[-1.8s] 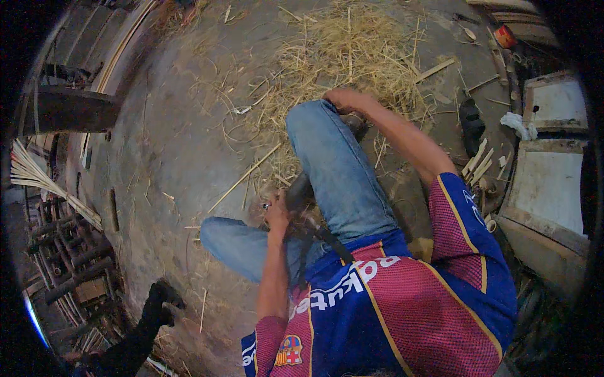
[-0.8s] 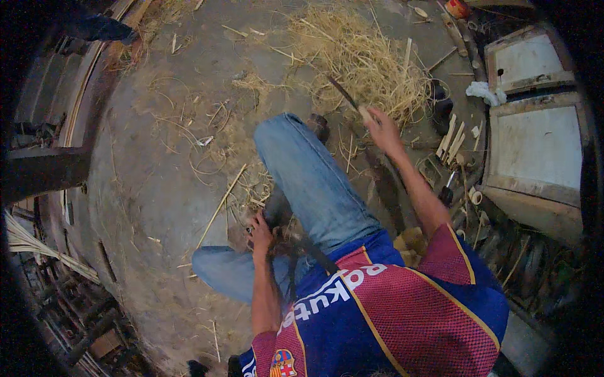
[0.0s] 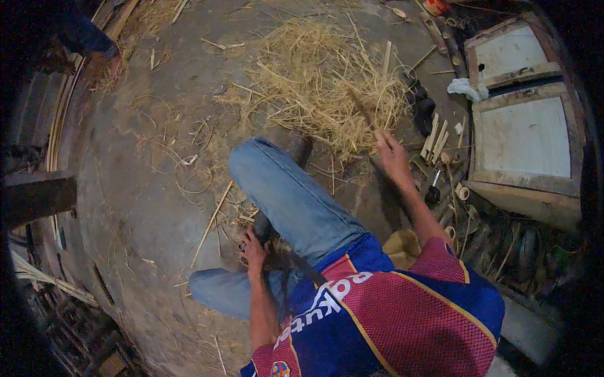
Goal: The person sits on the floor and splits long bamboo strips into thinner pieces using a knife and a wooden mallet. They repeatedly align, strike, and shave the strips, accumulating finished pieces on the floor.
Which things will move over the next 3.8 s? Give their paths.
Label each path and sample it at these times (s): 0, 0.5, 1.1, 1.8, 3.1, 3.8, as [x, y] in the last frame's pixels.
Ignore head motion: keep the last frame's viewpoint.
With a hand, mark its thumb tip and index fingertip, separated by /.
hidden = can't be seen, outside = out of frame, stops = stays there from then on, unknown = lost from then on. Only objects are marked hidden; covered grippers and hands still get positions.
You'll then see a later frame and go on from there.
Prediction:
large knife with wooden handle: [364, 112] [357, 101] [293, 106] [296, 90] [250, 125] [287, 182]
thick dark bamboo tube: [266, 222] [268, 220] [268, 220] [274, 209] [246, 189] [232, 179]
pile of bamboo shavings: [326, 87] [329, 79] [277, 84] [282, 83] [242, 151] [242, 151]
left hand: [267, 244]/[248, 228] [269, 241]/[250, 224] [269, 242]/[249, 225] [273, 237]/[253, 222] [250, 239]/[229, 225] [246, 229]/[222, 220]
right hand: [379, 143]/[382, 130] [355, 113]/[360, 107] [319, 113]/[314, 102] [321, 95]/[320, 82] [263, 121]/[266, 107] [297, 173]/[294, 165]

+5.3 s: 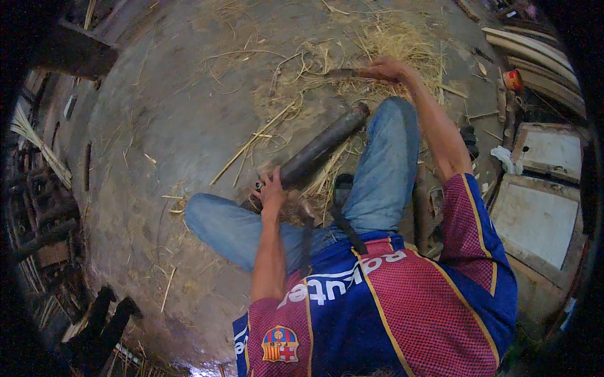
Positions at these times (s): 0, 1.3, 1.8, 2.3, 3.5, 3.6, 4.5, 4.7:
large knife with wooden handle: [346, 73] [338, 81] [308, 116] [346, 139] [290, 184] [289, 195] [336, 199] [334, 185]
thick dark bamboo tube: [313, 153] [311, 155] [307, 158] [300, 143] [298, 151] [298, 153] [302, 142] [299, 143]
pile of bamboo shavings: [398, 52] [411, 68] stops
left hand: [288, 193]/[277, 168] [286, 192]/[274, 170] [286, 193]/[272, 169] [275, 181]/[263, 157] [253, 161]/[243, 149] [252, 162]/[242, 151] [263, 168]/[256, 158] [261, 164]/[254, 153]
right hand: [367, 70]/[366, 70] [349, 85]/[351, 81] [326, 113]/[323, 109] [377, 132]/[372, 121] [312, 200]/[298, 188] [312, 201]/[297, 190] [353, 209]/[352, 202] [353, 181]/[353, 172]

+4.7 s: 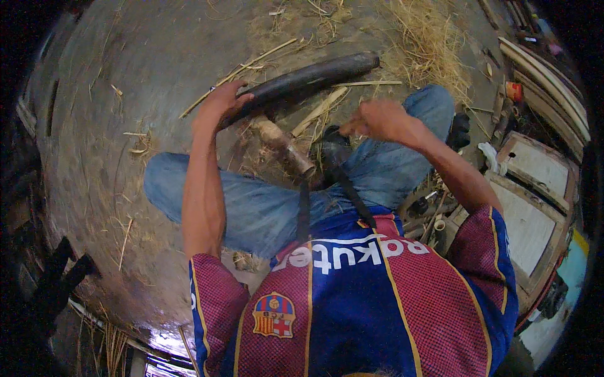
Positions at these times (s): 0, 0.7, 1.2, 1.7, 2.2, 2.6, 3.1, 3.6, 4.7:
large knife with wooden handle: [334, 135] [348, 124] [344, 110] [395, 83] [382, 125] [428, 106] [370, 133] [382, 176] [369, 174]
thick dark bamboo tube: [295, 83] [296, 83] [299, 83] [310, 86] stops
left hand: [251, 96]/[244, 84] [252, 95]/[246, 82] [258, 96]/[253, 84] [210, 104]/[204, 92] [222, 75]/[219, 62] [254, 58]/[252, 42] [281, 87]/[285, 70] [271, 86]/[274, 70] [217, 35]/[214, 34]
right hand: [357, 134]/[357, 124] [380, 121]/[374, 112] [369, 106]/[373, 96] [420, 91]/[417, 85] [414, 138]/[411, 134] [443, 128]/[441, 126] [372, 163]/[378, 160] [383, 211]/[393, 210] [368, 206]/[375, 204]

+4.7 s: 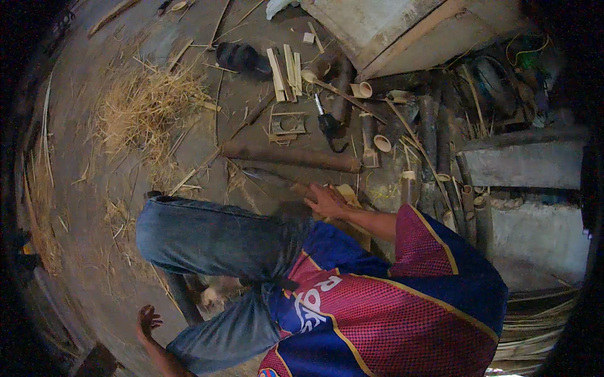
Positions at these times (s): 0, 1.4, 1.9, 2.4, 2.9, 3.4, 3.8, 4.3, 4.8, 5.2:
large knife with wooden handle: [280, 182] [275, 185] [256, 182] [263, 186] stops
long flat bamboo strip: [429, 165] [429, 165] [429, 165] [429, 165] [430, 160] [422, 182] [411, 195] [263, 123] [250, 133] [240, 124]
left hand: [148, 306]/[148, 303] [144, 305]/[146, 303] [149, 312]/[151, 311] [154, 324]/[156, 323] [151, 315]/[154, 314] [154, 316]/[156, 315] [148, 307]/[151, 305] [146, 305]/[148, 302] [151, 304]/[153, 300] [148, 298]/[148, 292]
right hand: [306, 203]/[311, 187] [300, 200]/[303, 185] [283, 186]/[287, 177] [301, 153]/[301, 148] [407, 132]/[412, 125] [399, 152]/[401, 143] [380, 168]/[377, 161] [206, 68]/[204, 68] [317, 151]/[321, 141] [326, 143]/[330, 143]

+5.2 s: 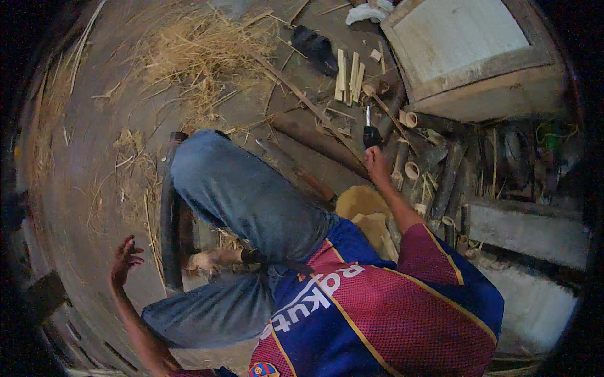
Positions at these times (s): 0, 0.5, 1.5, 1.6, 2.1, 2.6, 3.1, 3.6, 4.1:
large knife with wooden handle: [296, 169] [296, 169] [296, 169] [296, 169] [295, 167] [293, 165] [292, 163] [306, 137] [216, 183]
long flat bamboo strip: [307, 102] [286, 88] [284, 43] [276, 44] [184, 143] [168, 171] [125, 189] [178, 217] [222, 209]
left hand: [131, 242]/[132, 237] [132, 246]/[133, 240] [132, 244]/[134, 237] [131, 242]/[132, 235] [106, 212]/[85, 199] [155, 212]/[156, 213] [123, 208]/[128, 193] [195, 194]/[194, 168] [234, 201]/[224, 178]
right hand: [365, 152]/[367, 154] [343, 125]/[345, 132] [331, 109]/[332, 116] [323, 105]/[324, 109] [182, 141]/[193, 133] [247, 126]/[253, 115] [306, 185]/[310, 163] [296, 155]/[307, 151] [251, 170]/[251, 156]

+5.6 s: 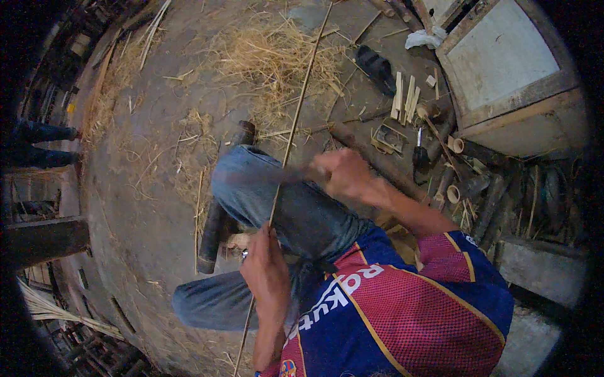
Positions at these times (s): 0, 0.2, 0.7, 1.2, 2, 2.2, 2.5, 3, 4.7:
large knife with wooden handle: [278, 175] [276, 172] [284, 138] [288, 152] [304, 124] [374, 68] [307, 116] [307, 100] [373, 45]
long flat bamboo strip: [278, 193] [275, 196] [283, 197] [282, 188] [281, 195] [277, 195] [277, 197] [280, 197] [280, 206]
left hand: [272, 239]/[268, 225] [270, 240]/[268, 225] [268, 253]/[261, 231] [275, 244]/[267, 225] [266, 286]/[261, 270] [258, 310]/[254, 294] [263, 303]/[261, 290] [257, 317]/[253, 302] [263, 263]/[254, 243]
right hand: [320, 173]/[322, 163] [324, 162]/[323, 151] [326, 156]/[330, 148] [324, 144]/[322, 131] [333, 134]/[338, 127] [367, 98]/[373, 100] [331, 138]/[335, 133] [337, 112]/[343, 112] [358, 80]/[364, 88]

